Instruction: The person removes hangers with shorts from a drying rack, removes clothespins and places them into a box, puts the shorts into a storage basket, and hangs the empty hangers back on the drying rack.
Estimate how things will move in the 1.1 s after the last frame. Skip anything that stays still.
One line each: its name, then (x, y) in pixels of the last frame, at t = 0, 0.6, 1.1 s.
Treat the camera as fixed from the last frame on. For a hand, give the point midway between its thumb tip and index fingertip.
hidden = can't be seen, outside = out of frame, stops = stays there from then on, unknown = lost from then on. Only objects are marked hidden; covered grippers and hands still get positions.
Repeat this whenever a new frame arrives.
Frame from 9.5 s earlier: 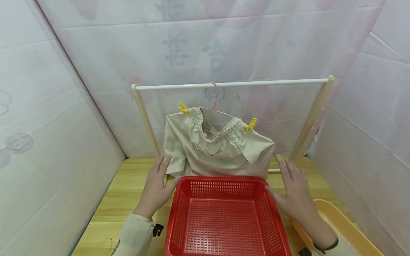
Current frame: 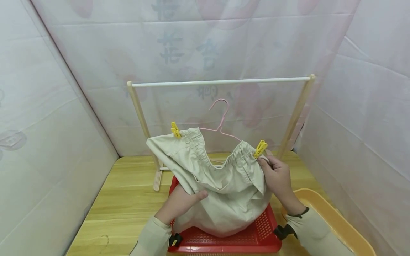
left hand: (210, 183) (209, 187) (193, 188)

